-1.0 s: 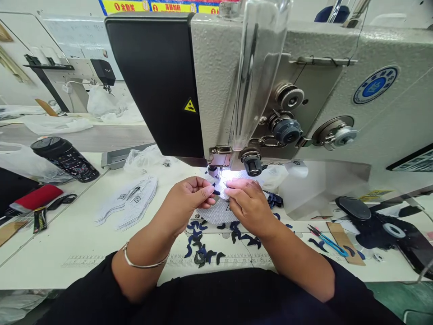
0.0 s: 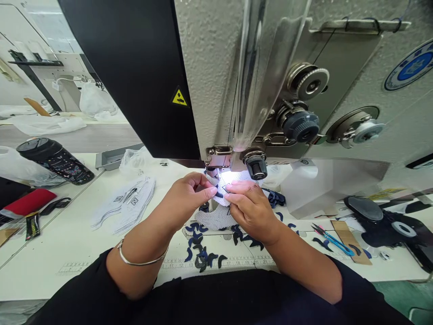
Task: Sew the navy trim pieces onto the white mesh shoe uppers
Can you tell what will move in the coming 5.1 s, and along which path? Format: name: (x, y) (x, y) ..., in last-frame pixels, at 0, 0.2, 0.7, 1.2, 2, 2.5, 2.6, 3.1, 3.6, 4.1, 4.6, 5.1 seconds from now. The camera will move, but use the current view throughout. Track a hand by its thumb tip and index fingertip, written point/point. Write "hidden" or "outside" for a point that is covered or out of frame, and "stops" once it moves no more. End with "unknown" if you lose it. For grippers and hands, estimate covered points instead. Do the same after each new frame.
white mesh shoe upper: (219, 209) (219, 208) (219, 208) (218, 207) (219, 206) (220, 205) (221, 204) (225, 202) stops
curved navy trim piece: (219, 194) (219, 193) (219, 194) (220, 193) (221, 194) (221, 192) (222, 188) (223, 185) stops
left hand: (217, 190)/(211, 190) (217, 189)/(211, 191) (218, 189)/(211, 192) (219, 188)/(211, 191) (219, 188)/(211, 175) (222, 188)/(215, 177) (223, 184)/(214, 178) (223, 183)/(216, 180) (223, 185)/(216, 183) (219, 186)/(215, 181) (218, 187)/(214, 180) (217, 186)/(210, 179)
right hand: (234, 202)/(224, 199) (235, 202)/(222, 197) (235, 202)/(221, 199) (235, 202)/(222, 197) (237, 201)/(226, 196) (236, 196)/(225, 195) (237, 193)/(224, 193) (240, 190)/(225, 190) (239, 190)/(226, 188) (240, 192)/(226, 188) (226, 186)/(227, 189) (228, 188)/(226, 191)

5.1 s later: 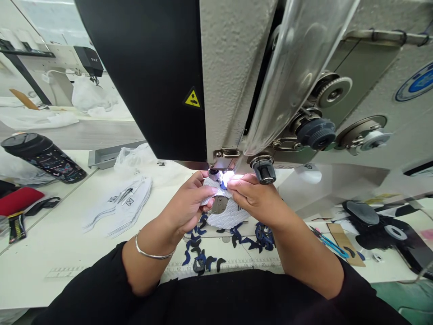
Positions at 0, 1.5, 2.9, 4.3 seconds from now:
curved navy trim piece: (223, 187) (223, 186) (220, 178) hidden
left hand: (219, 189)/(212, 181) (224, 185)/(215, 183) (221, 201)/(226, 187) (204, 194)/(207, 191)
right hand: (230, 191)/(227, 193) (236, 195)/(225, 192) (234, 196)/(228, 188) (233, 199)/(227, 185)

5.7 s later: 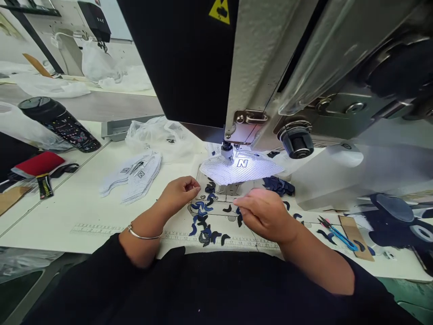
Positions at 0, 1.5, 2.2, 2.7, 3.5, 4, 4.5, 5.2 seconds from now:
white mesh shoe upper: (238, 166) (238, 166) (238, 166) (238, 166) (231, 168) (229, 176) stops
curved navy trim piece: hidden (217, 206) (217, 206) (220, 205) (216, 169) (230, 173) stops
left hand: (201, 190)/(198, 192) (211, 204)/(211, 204) (212, 205)/(212, 206) (219, 211)/(216, 213) (213, 168)/(205, 170) (229, 168)/(219, 173) (231, 167)/(222, 172) (233, 167)/(225, 169)
right hand: (244, 208)/(233, 206) (222, 234)/(223, 225) (221, 220)/(225, 219) (223, 211)/(226, 214) (246, 183)/(244, 172) (247, 181)/(239, 174) stops

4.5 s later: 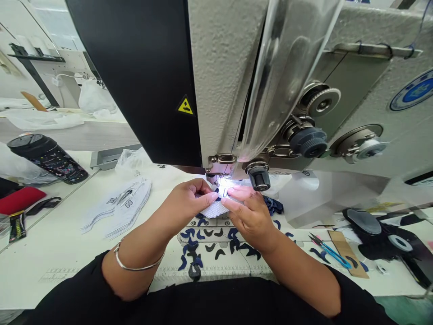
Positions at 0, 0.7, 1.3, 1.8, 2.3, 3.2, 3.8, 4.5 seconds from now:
left hand: (218, 193)/(210, 198) (219, 193)/(212, 196) (223, 191)/(221, 188) (221, 193)/(218, 191) (219, 191)/(218, 191) (219, 190)/(217, 194) (220, 193)/(222, 188) (222, 192)/(221, 189)
right hand: (232, 206)/(223, 203) (233, 205)/(224, 202) (234, 199)/(225, 199) stops

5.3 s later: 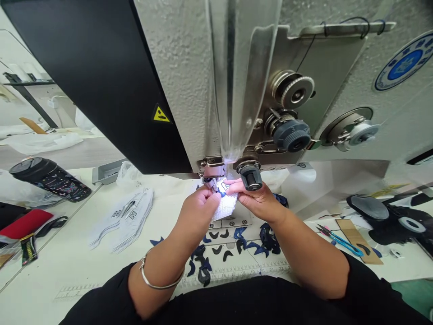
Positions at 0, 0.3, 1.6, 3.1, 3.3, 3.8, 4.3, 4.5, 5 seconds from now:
white mesh shoe upper: (224, 201) (224, 201) (218, 194) (224, 189) (223, 189) (215, 218) (216, 217) (213, 220) (216, 215)
curved navy trim piece: hidden hidden hidden hidden hidden hidden (201, 209) (211, 227) (217, 232)
curved navy trim piece: (222, 193) (221, 193) (217, 187) (220, 183) (219, 183) (213, 215) (220, 222) (235, 229) hidden
left hand: (219, 194)/(221, 200) (219, 193)/(223, 197) (209, 193)/(209, 192) (206, 183)/(204, 189) (206, 184)/(202, 191) (184, 215)/(186, 223) (208, 195)/(204, 196) (212, 213)/(214, 203) (184, 203)/(184, 211)
right hand: (235, 194)/(226, 194) (236, 194)/(225, 195) (233, 201)/(222, 195) (228, 206)/(219, 195) (229, 204)/(219, 194) (239, 215)/(228, 222) (246, 219)/(238, 225) (237, 210)/(226, 199) (234, 208)/(225, 200)

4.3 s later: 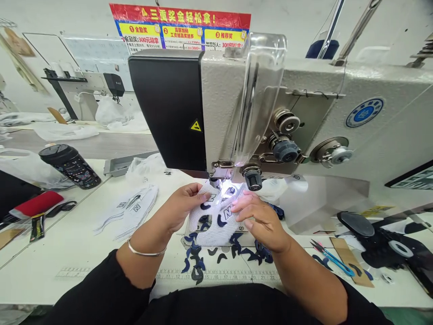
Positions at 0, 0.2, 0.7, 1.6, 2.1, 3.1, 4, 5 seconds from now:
white mesh shoe upper: (218, 215) (215, 218) (218, 214) (218, 215) (224, 207) (219, 216) (218, 226) (217, 220)
curved navy trim piece: (206, 206) (213, 224) (217, 229) (216, 230) (216, 229) (217, 227) (216, 239) (216, 232)
curved navy trim piece: (221, 220) (234, 228) hidden hidden hidden hidden hidden hidden
curved navy trim piece: hidden hidden hidden (162, 237) (211, 243) (222, 201) (221, 207) (223, 201)
left hand: (213, 195)/(208, 196) (215, 211)/(216, 204) (190, 200)/(188, 208) (158, 241)/(157, 241) (204, 242)/(205, 235) (221, 197)/(215, 198) (223, 203)/(210, 202) (225, 196)/(214, 193)
right hand: (245, 220)/(237, 224) (237, 211)/(229, 200) (235, 210)/(227, 201) (234, 210)/(226, 203) (217, 247)/(218, 243) (235, 210)/(226, 205) (235, 215)/(224, 213) (236, 209)/(225, 205)

